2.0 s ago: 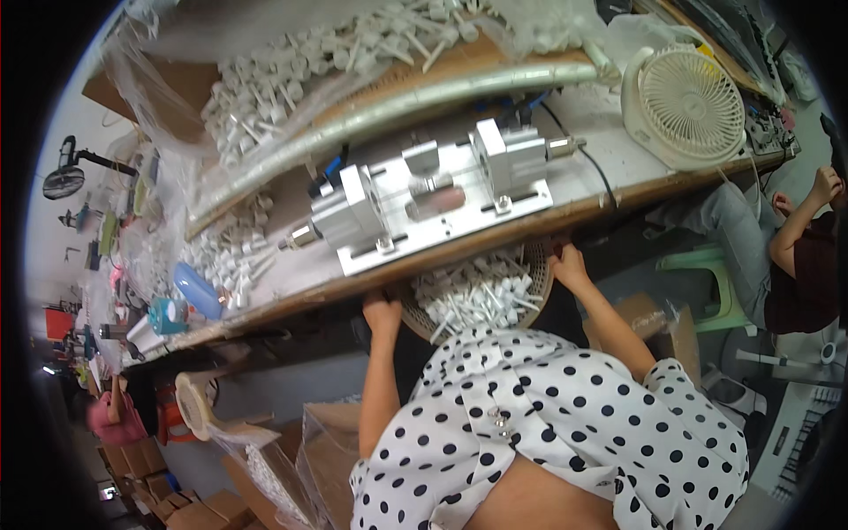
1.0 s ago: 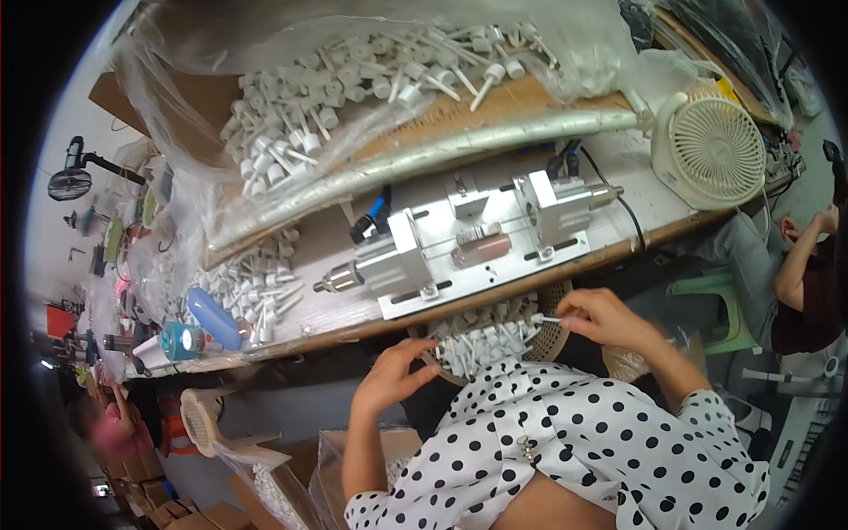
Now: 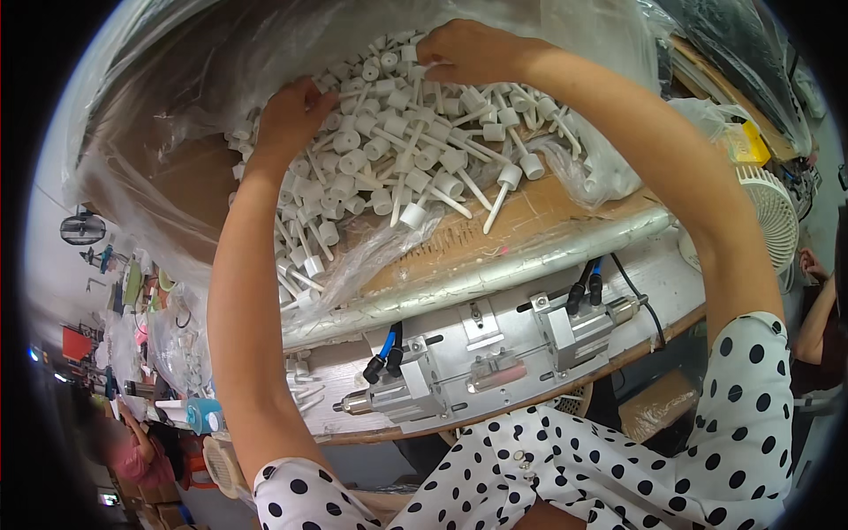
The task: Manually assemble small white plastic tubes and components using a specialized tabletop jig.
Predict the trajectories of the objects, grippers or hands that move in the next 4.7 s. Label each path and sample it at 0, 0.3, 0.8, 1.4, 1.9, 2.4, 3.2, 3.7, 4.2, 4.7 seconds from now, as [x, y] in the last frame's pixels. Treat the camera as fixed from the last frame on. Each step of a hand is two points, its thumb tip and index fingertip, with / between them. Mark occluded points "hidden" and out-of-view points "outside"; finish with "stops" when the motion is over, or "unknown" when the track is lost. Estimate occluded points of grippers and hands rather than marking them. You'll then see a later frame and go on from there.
large clear plastic bag of white parts: [378, 139] [378, 139] [378, 139] [378, 139] [358, 172] [366, 179] [361, 175] [358, 191] [357, 196] [355, 181]
left hand: [332, 99]/[314, 87] [379, 99]/[345, 74] [381, 123]/[359, 97] [361, 277]/[349, 264] [356, 271]/[344, 259] [351, 254]/[343, 244] [282, 279]/[228, 264] [268, 295]/[245, 272] [258, 312]/[262, 305] [286, 293]/[282, 291]
right hand: [426, 69]/[421, 56] [397, 91]/[417, 81] [462, 127]/[464, 106] [498, 243]/[505, 223] [401, 248]/[395, 242] [322, 267]/[306, 261] [301, 193]/[313, 162] [264, 232]/[255, 212] [309, 194]/[296, 182] [266, 253]/[255, 250]

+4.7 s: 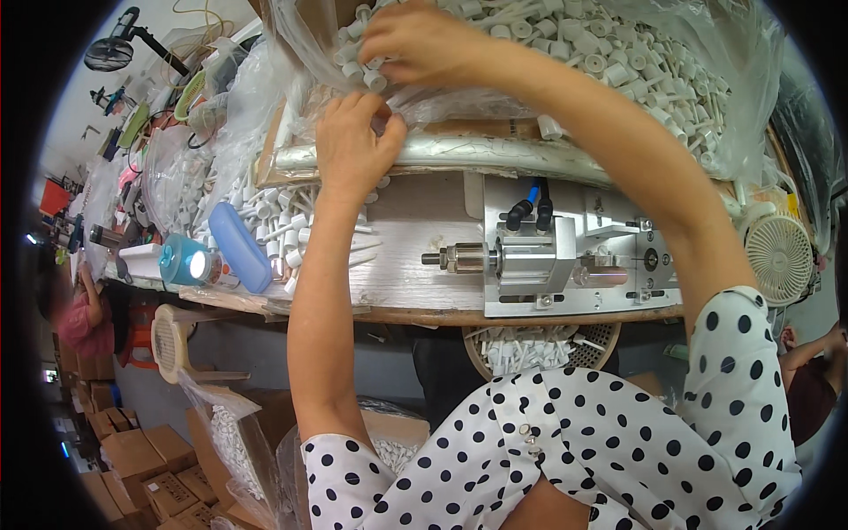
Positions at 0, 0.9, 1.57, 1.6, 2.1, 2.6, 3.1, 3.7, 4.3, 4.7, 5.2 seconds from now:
large clear plastic bag of white parts: [517, 53] [503, 61] [510, 65] [511, 66] [530, 67] [530, 67] [572, 53] [606, 100] stops
white plastic capped tube: hidden hidden hidden hidden hidden hidden hidden [473, 87] [463, 166] [556, 283] [561, 297]
white plastic capped tube: hidden hidden hidden hidden hidden hidden hidden [582, 137] [637, 204] [596, 270] hidden
left hand: [391, 117]/[382, 116] [395, 117]/[398, 106] [405, 78]/[392, 81] [405, 74]/[391, 79] [420, 115]/[418, 94] [451, 100]/[441, 74] [459, 85]/[454, 66] [489, 105]/[473, 86] [480, 167]/[454, 146] [563, 311]/[558, 281] [565, 323]/[564, 298]
right hand: [388, 68]/[373, 60] [395, 74]/[400, 73] [404, 59]/[402, 51] [402, 60]/[400, 49] [408, 69]/[408, 67] [422, 38]/[424, 34] [394, 67]/[391, 65] [601, 148]/[592, 128] [637, 238]/[651, 217] [593, 300]/[607, 284] [593, 296]/[606, 265]

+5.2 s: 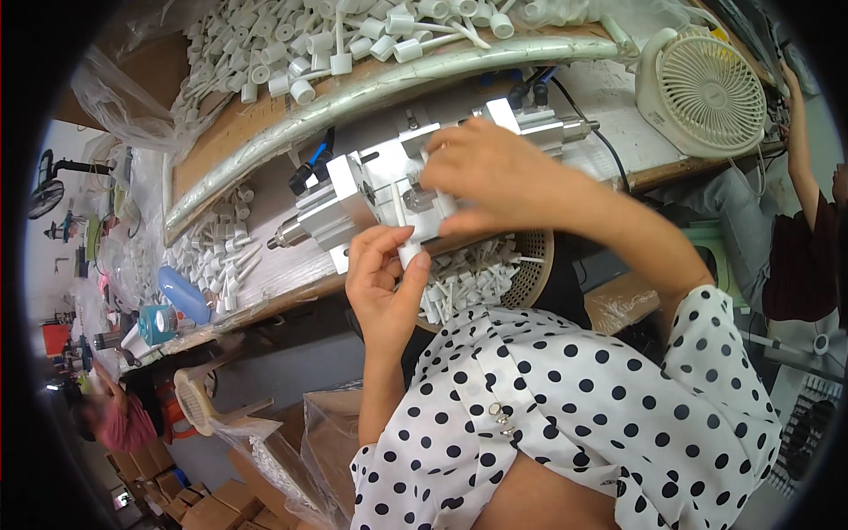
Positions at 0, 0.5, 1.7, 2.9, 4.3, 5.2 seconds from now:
white plastic capped tube: [404, 231] [430, 167] hidden hidden hidden hidden
left hand: [422, 255]/[408, 230] [460, 214]/[447, 191] [395, 162]/[373, 149] [416, 43]/[407, 27] [420, 125]/[408, 112] [376, 191]/[365, 171]
right hand: [443, 215]/[440, 178] [397, 33]/[410, 27] [435, 178]/[427, 165] [451, 229]/[463, 192] [476, 157]/[464, 129] [436, 208]/[426, 177]

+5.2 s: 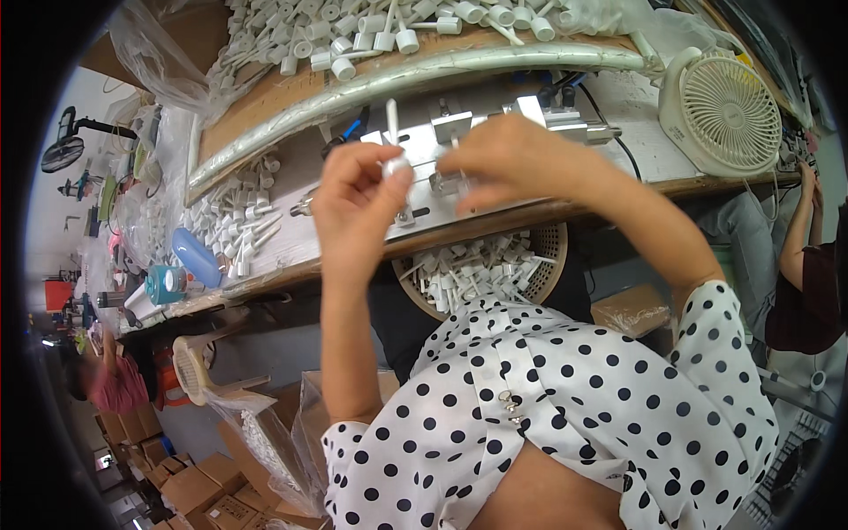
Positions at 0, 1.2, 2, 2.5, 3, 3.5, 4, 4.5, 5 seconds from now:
white plastic capped tube: hidden hidden [459, 145] [494, 243] hidden hidden hidden hidden hidden
white plastic capped tube: hidden hidden [460, 22] [465, 164] [467, 179] hidden hidden hidden hidden
white plastic capped tube: hidden hidden [402, 50] [422, 47] [428, 129] [459, 146] [481, 244] hidden hidden
white plastic capped tube: hidden hidden hidden hidden hidden [470, 25] [463, 162] [465, 177] hidden
white plastic capped tube: hidden hidden hidden hidden hidden hidden [345, 54] [322, 83] [456, 144]
left hand: [407, 168]/[398, 149] [414, 34]/[401, 29] [486, 192]/[476, 171] [399, 44]/[402, 35] [434, 155]/[425, 144] [485, 199]/[479, 169] [329, 57]/[331, 41] [332, 103]/[325, 86] [484, 188]/[476, 174]
right hand: [460, 193]/[454, 162] [463, 208]/[467, 184] [455, 31]/[465, 24] [479, 220]/[469, 194] [468, 77]/[457, 55] [469, 19]/[466, 14] [478, 215]/[463, 195] [470, 129]/[456, 103] [489, 79]/[494, 62]

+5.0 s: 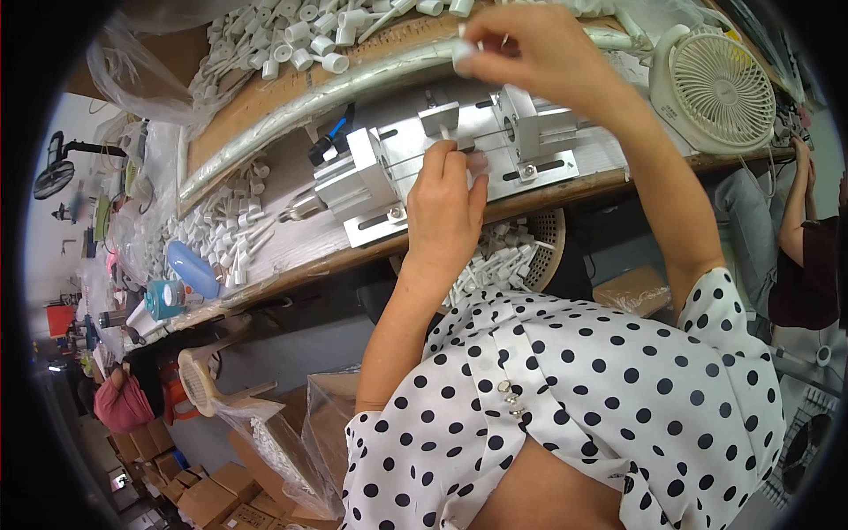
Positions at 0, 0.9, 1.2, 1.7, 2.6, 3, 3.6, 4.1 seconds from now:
white plastic capped tube: [462, 50] [456, 169] hidden hidden hidden hidden hidden hidden
white plastic capped tube: hidden [358, 134] [448, 141] hidden hidden hidden hidden hidden
white plastic capped tube: hidden hidden hidden [473, 33] [461, 193] hidden hidden hidden
white plastic capped tube: hidden hidden hidden hidden [395, 25] [450, 166] [444, 135] hidden
white plastic capped tube: hidden hidden hidden hidden hidden hidden [494, 106] [443, 140]
left hand: [477, 179]/[467, 164] [379, 142]/[364, 128] [473, 192]/[464, 175] [473, 150]/[451, 127] [401, 29]/[383, 20] [452, 198]/[459, 167] [454, 181]/[458, 148] [347, 49]/[343, 37]
right hand: [474, 67]/[478, 50] [449, 102]/[444, 73] [461, 11]/[461, 7] [478, 51]/[474, 35] [496, 43]/[489, 26] [501, 5]/[498, 1] [510, 132]/[497, 113] [459, 188]/[452, 181]

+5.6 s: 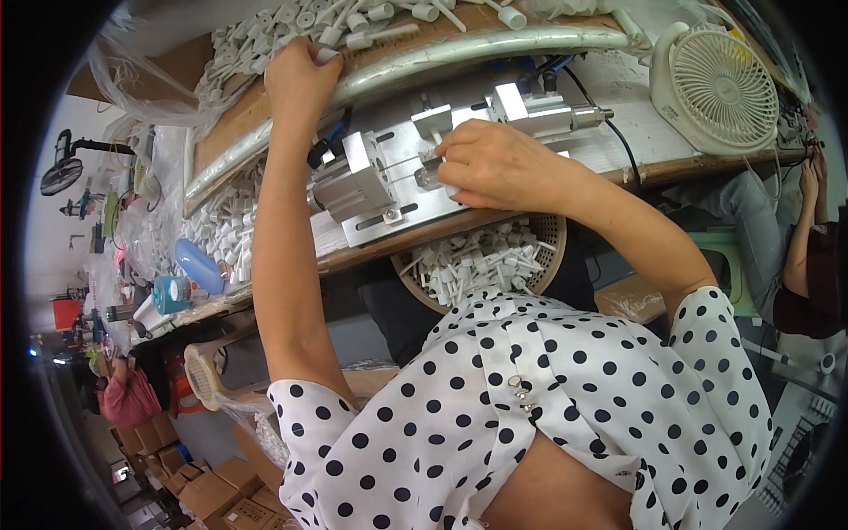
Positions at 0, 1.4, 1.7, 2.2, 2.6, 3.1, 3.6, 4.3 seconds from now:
white plastic capped tube: hidden [440, 145] [452, 173] hidden hidden hidden hidden hidden
white plastic capped tube: hidden [386, 32] [375, 37] [440, 140] [440, 137] [428, 212] hidden hidden
white plastic capped tube: hidden hidden hidden hidden [508, 46] [439, 142] [456, 189] hidden
white plastic capped tube: hidden hidden hidden hidden hidden hidden [423, 11] [445, 151]
left hand: [339, 56]/[314, 56] [360, 42]/[368, 24] [365, 50]/[362, 33] [462, 183]/[455, 162] [471, 182]/[466, 164] [448, 228]/[432, 215] [386, 171]/[384, 160] [346, 54]/[339, 41]
right hand: [456, 194]/[455, 178] [459, 198]/[461, 179] [438, 123]/[442, 103] [448, 5]/outside [503, 41]/[476, 41] [468, 198]/[456, 179] [439, 53]/[427, 39] [474, 193]/[476, 183]

